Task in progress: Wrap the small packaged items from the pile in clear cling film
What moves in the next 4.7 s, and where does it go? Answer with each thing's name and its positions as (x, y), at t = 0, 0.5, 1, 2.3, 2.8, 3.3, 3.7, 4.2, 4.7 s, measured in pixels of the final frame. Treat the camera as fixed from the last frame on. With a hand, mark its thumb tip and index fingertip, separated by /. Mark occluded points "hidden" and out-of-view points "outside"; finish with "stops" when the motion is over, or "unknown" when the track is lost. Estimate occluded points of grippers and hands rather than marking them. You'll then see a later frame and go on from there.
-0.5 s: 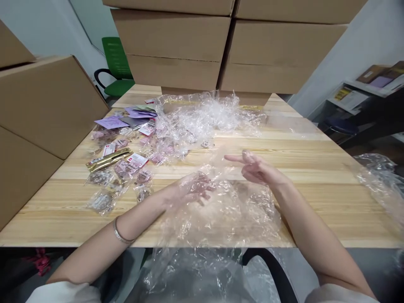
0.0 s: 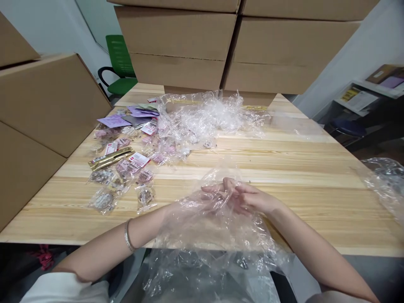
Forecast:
clear cling film sheet: (218, 229) (230, 200) (232, 186) (212, 190) stops
small clear packets of purple items: (103, 199) (103, 199) (103, 199) hidden hidden hidden hidden (109, 199) (115, 199)
right hand: (232, 204)/(236, 196) (270, 170)/(276, 171) (298, 119)/(317, 104) (230, 169)/(230, 156) (230, 169)/(230, 156) unknown

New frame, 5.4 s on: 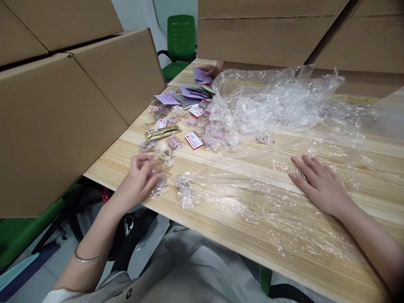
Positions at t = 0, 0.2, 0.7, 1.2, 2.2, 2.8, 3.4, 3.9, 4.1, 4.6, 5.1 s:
clear cling film sheet: (262, 194) (262, 194) (262, 194) (262, 194) (274, 186) (275, 178) (278, 185) (272, 188) (295, 192) (281, 190) (274, 187)
small clear packets of purple items: (157, 184) (166, 182) (156, 152) (282, 188) (274, 195) stops
left hand: (162, 176)/(163, 162) (173, 191)/(176, 173) (161, 154)/(159, 142) (286, 201)/(299, 187) (208, 187)/(215, 183) (219, 174)/(215, 173) (231, 159)/(223, 166) (215, 161)/(216, 155) (233, 167)/(255, 153) (244, 203)/(265, 183) (226, 179)/(242, 176)
right hand: (293, 175)/(293, 159) (293, 174)/(294, 159) (292, 174)/(293, 159) (294, 184)/(294, 161) (351, 236)/(345, 248) (340, 199)/(330, 205) (351, 195)/(353, 209) (341, 201)/(356, 216) (378, 206)/(394, 196) (274, 225)/(273, 188) (309, 224)/(300, 196)

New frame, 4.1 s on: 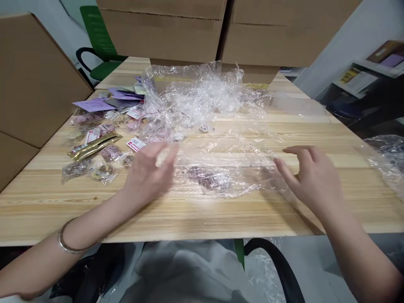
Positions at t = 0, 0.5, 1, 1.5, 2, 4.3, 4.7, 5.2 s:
clear cling film sheet: (222, 170) (218, 171) (215, 170) (219, 173) (223, 171) (223, 168) (190, 169) (189, 176)
small clear packets of purple items: (208, 178) (208, 178) (208, 178) (212, 177) (209, 178) (213, 171) (206, 174) (197, 179)
left hand: (174, 165)/(184, 146) (196, 194)/(209, 169) (177, 177)/(191, 169) (179, 166)/(179, 174) (171, 162)/(179, 145) (223, 191)/(230, 173) (220, 191)/(224, 179) (170, 187)/(164, 180)
right hand: (273, 161)/(280, 151) (222, 202)/(214, 171) (246, 190)/(237, 171) (269, 174)/(267, 179) (280, 169)/(288, 163) unknown

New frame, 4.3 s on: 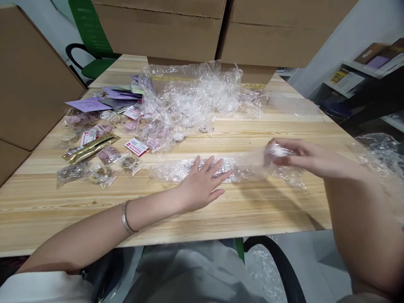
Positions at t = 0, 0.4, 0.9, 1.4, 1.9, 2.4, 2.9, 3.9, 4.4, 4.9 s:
clear cling film sheet: (224, 168) (192, 170) (191, 178) (195, 174) (210, 170) (213, 172) (209, 166) (307, 127) (277, 92) hidden
small clear packets of purple items: (213, 171) (207, 174) (198, 179) (199, 177) (213, 169) (213, 175) (210, 167) (304, 130) (276, 94) hidden
left hand: (225, 191)/(231, 173) (222, 191)/(225, 179) (172, 189)/(166, 182) (166, 170)/(174, 161) (214, 189)/(220, 173) (202, 190)/(215, 172) (203, 164)/(198, 163) (197, 161)/(201, 164) (195, 158)/(200, 163) (198, 161)/(200, 169)

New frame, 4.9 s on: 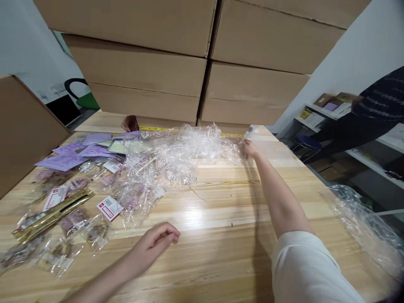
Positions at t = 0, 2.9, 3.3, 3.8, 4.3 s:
clear cling film sheet: hidden (237, 286) (203, 243) (196, 290) (196, 275)
left hand: (176, 234)/(180, 238) (37, 215)/(43, 230) (135, 200)/(136, 198) (156, 266)/(169, 237) (115, 231)/(129, 220)

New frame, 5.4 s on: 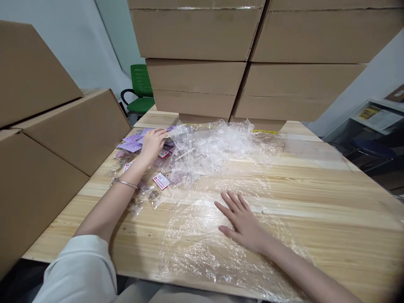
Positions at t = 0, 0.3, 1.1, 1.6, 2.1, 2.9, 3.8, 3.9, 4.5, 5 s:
clear cling film sheet: (224, 240) (224, 240) (224, 240) (224, 240) (224, 240) (224, 240) (237, 218) (238, 219) (230, 209) (238, 212)
silver foil pouch: hidden (143, 124) (227, 220) (223, 226) (228, 222) (225, 218) stops
silver foil pouch: hidden (148, 144) (243, 243) (245, 214) (234, 224) stops
left hand: (165, 138)/(170, 136) (139, 139)/(139, 141) (234, 221)/(232, 223) (217, 209)/(215, 212) (223, 224)/(221, 211) (227, 232)/(241, 228) (193, 217)/(187, 225) (192, 208)/(187, 217) (183, 203)/(178, 202) (208, 238)/(226, 222)
right hand: (220, 227)/(215, 201) (221, 227)/(215, 203) (255, 239)/(258, 228) (256, 213)/(259, 195) (239, 222)/(242, 201) (259, 279)/(241, 272) (305, 266)/(293, 261) (318, 268)/(308, 263) (286, 215)/(288, 214) (260, 260)/(246, 228)

